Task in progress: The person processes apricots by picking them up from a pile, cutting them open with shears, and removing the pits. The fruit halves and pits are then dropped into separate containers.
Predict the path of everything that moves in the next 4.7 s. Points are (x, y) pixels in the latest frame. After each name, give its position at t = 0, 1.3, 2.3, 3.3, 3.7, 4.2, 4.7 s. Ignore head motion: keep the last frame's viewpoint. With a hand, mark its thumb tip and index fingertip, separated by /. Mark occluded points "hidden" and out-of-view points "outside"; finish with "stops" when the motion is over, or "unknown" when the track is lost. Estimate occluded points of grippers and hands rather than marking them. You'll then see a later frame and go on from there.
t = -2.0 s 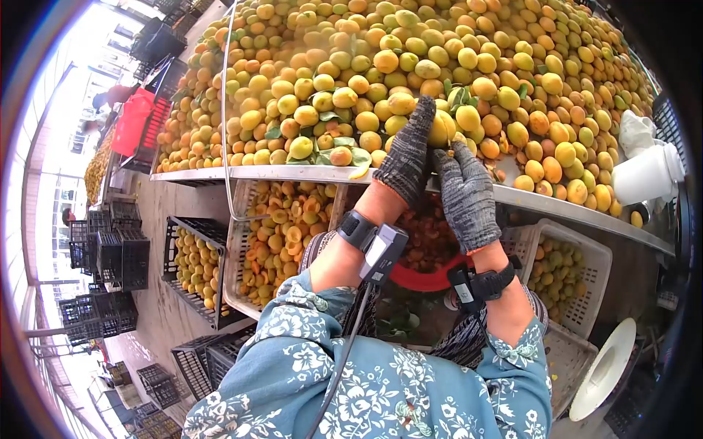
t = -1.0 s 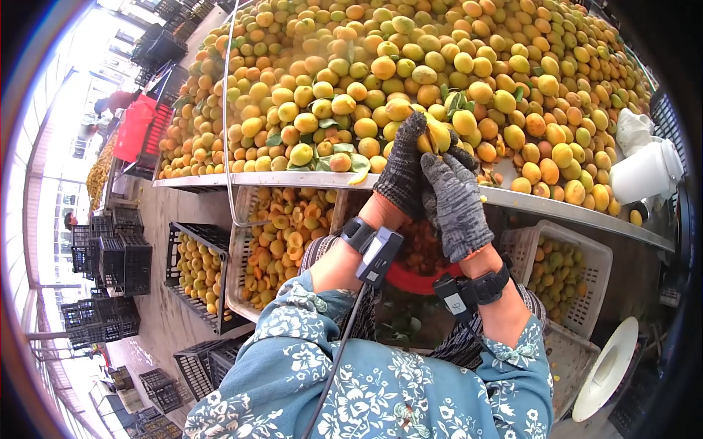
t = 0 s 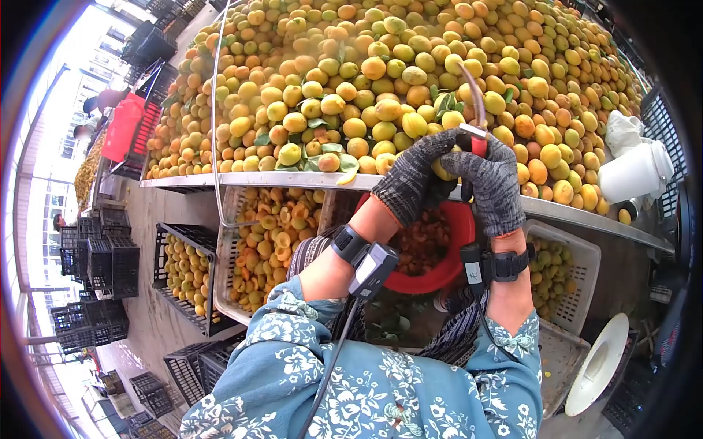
curved knife with red handle: (478, 132) (513, 130) (498, 128) (537, 135) (554, 139) (528, 140) (515, 135)
yellow apricot: (444, 167) (457, 148) (358, 192) (438, 162) (457, 192) (454, 197) (459, 198)
left hand: (445, 135)/(459, 141) (427, 129)/(450, 139) (328, 194)/(334, 181) (432, 147)/(445, 140) (444, 156)/(456, 171) (446, 156)/(457, 170) (455, 185)/(457, 175)
right hand: (450, 160)/(450, 139) (485, 132)/(476, 123) (477, 135)/(466, 128) (515, 126)/(499, 121) (532, 124)/(510, 108) (483, 129)/(480, 120) (475, 132)/(475, 118)

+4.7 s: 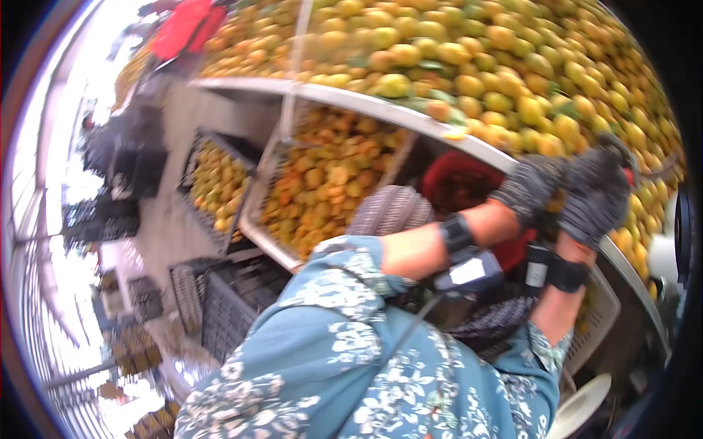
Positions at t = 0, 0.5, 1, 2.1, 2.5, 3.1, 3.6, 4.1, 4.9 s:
curved knife with red handle: (631, 176) (631, 161) (630, 155) (624, 176) (638, 205) (621, 166) (571, 154) (569, 156) (564, 147)
yellow apricot: (556, 202) (554, 191) (550, 185) (431, 128) hidden hidden hidden hidden hidden
yellow-orange apricot: (629, 202) (629, 202) (629, 202) (629, 202) (630, 202) (590, 161) (555, 103) (564, 126) (561, 130)
left hand: (557, 189)/(562, 180) (557, 150)/(567, 167) (568, 175)/(576, 167) (437, 92)/(441, 112) (463, 75)/(468, 81) (593, 148)/(593, 151) (556, 99)/(558, 85) (560, 111)/(567, 105) (555, 115)/(559, 116)
right hand: (602, 153)/(603, 140) (612, 144)/(597, 127) (624, 144)/(606, 130) (603, 179)/(601, 172) (627, 205)/(640, 207) (601, 174)/(602, 150) (570, 164)/(562, 156) (563, 163)/(558, 153) (556, 163)/(560, 149)

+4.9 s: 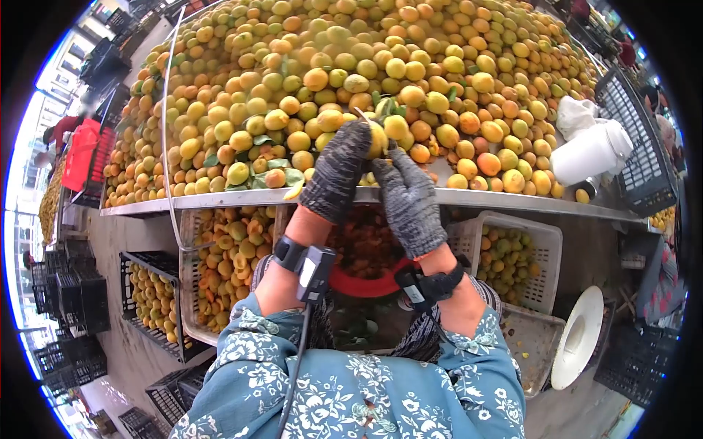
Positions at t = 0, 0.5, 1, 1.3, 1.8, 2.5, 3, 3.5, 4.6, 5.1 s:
curved knife with red handle: (382, 151) (367, 155) (374, 151) (372, 155) (373, 158) (376, 153) (372, 157) (380, 155) hidden hidden
yellow-orange apricot: (372, 139) (341, 127) (352, 133) (354, 137) (348, 134) (361, 141) (353, 137) (368, 142) (378, 155) (378, 151)
left hand: (357, 132)/(370, 126) (325, 117)/(339, 112) (340, 119)/(357, 116) (351, 132)/(353, 121) (330, 115)/(349, 116) (367, 143)/(364, 130) (337, 121)/(354, 122) (359, 147)/(367, 126) (401, 182)/(415, 197) (425, 165)/(432, 178)
right hand: (378, 171)/(381, 156) (362, 167)/(371, 156) (365, 165)/(370, 152) (362, 173)/(365, 162) (362, 173)/(362, 165) (367, 173)/(370, 158) (363, 173)/(360, 167) (374, 174)/(370, 159) (371, 178)/(376, 176) (367, 175)/(367, 176)

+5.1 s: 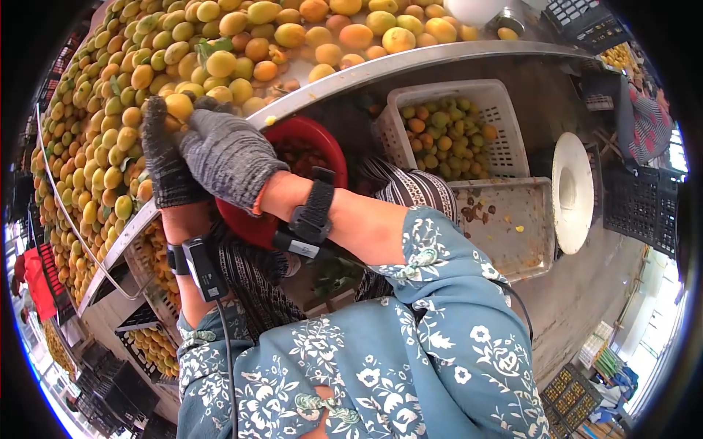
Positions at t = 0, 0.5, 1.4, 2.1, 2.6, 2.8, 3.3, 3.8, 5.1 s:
curved knife with red handle: hidden (207, 96) (193, 63) (190, 70) (207, 70) (201, 84) (233, 29) (213, 44) outside
yellow-orange apricot: (176, 110) (143, 124) (191, 128) (195, 140) (204, 128) (199, 131) (193, 106) (193, 118) (232, 118)
left hand: (240, 84)/(263, 90) (118, 118)/(145, 113) (173, 97)/(195, 100) (186, 114)/(205, 118) (185, 107)/(209, 105) (177, 114)/(200, 111) (159, 118)/(183, 101) (205, 131)/(190, 98) (244, 139)/(248, 104)
right hand: (186, 139)/(196, 137) (200, 108)/(210, 120) (182, 128)/(178, 100) (183, 138)/(178, 107) (197, 111)/(190, 96) (187, 114)/(189, 94) (211, 53)/(199, 59) (191, 85)/(186, 80) (156, 50)/(161, 43)

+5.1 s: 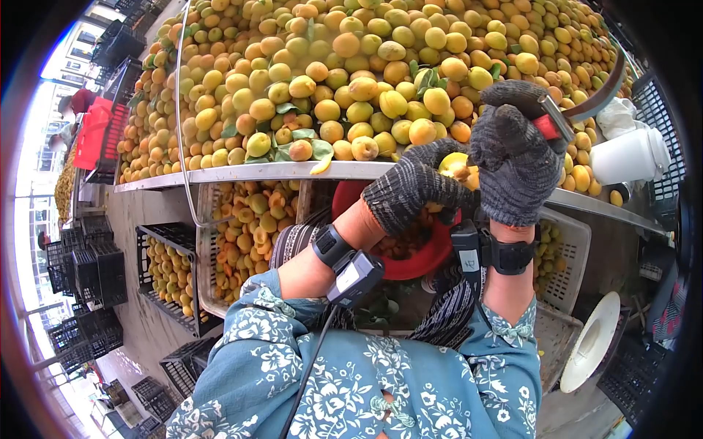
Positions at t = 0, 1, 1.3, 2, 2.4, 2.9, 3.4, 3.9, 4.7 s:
curved knife with red handle: (555, 119) (524, 107) (527, 112) (553, 120) (447, 132) (448, 149) (532, 126) (537, 132) (456, 126)
yellow-orange apricot: (458, 172) (456, 184) (458, 189) (451, 164) (426, 150) (322, 158) hidden hidden hidden
yellow apricot: (362, 89) (362, 89) (362, 89) (362, 89) (362, 89) (362, 89) (362, 89) (363, 86) (393, 93)
left hand: (467, 201)/(470, 169) (461, 207)/(462, 178) (464, 211)/(468, 167) (464, 188)/(460, 158) (445, 166)/(439, 139) (335, 172)/(336, 148) (236, 188)/(229, 174) (366, 100)/(355, 75) (413, 125)/(401, 72)
right hand: (500, 106)/(495, 96) (486, 110)/(475, 107) (480, 134)/(476, 117) (522, 114)/(513, 115) (427, 150)/(437, 129) (424, 173)/(422, 164) (501, 122)/(500, 116) (510, 129)/(509, 126) (461, 130)/(449, 138)

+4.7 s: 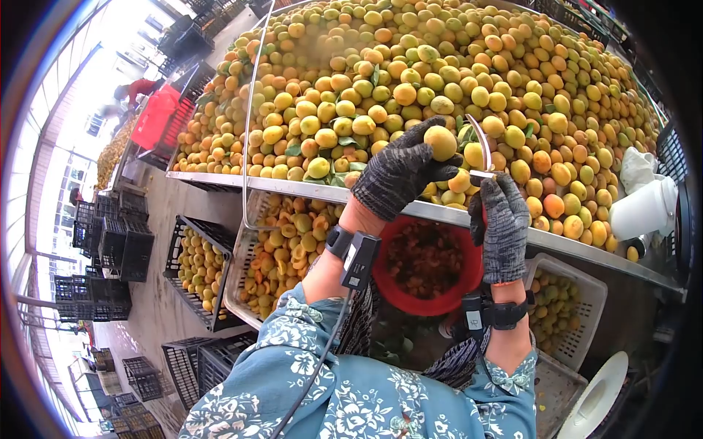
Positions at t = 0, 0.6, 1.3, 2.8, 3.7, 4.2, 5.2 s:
curved knife with red handle: (485, 175) (454, 187) (448, 184) (459, 171) (450, 183) (452, 183) (579, 200)
yellow apricot: (439, 143) (426, 143) (421, 142) (443, 154) (438, 145) (441, 167) hidden
left hand: (452, 171)/(448, 126) (437, 163)/(436, 135) (423, 139)/(429, 125) (454, 154)/(452, 141) (426, 140)/(432, 129) (435, 142)/(447, 143) (294, 212)/(301, 198)
right hand: (489, 178)/(479, 184) (455, 198)/(458, 186) (445, 192)/(450, 183) (453, 182)/(450, 179) (445, 192)/(452, 182) (444, 189)/(450, 179) (571, 221)/(561, 208)

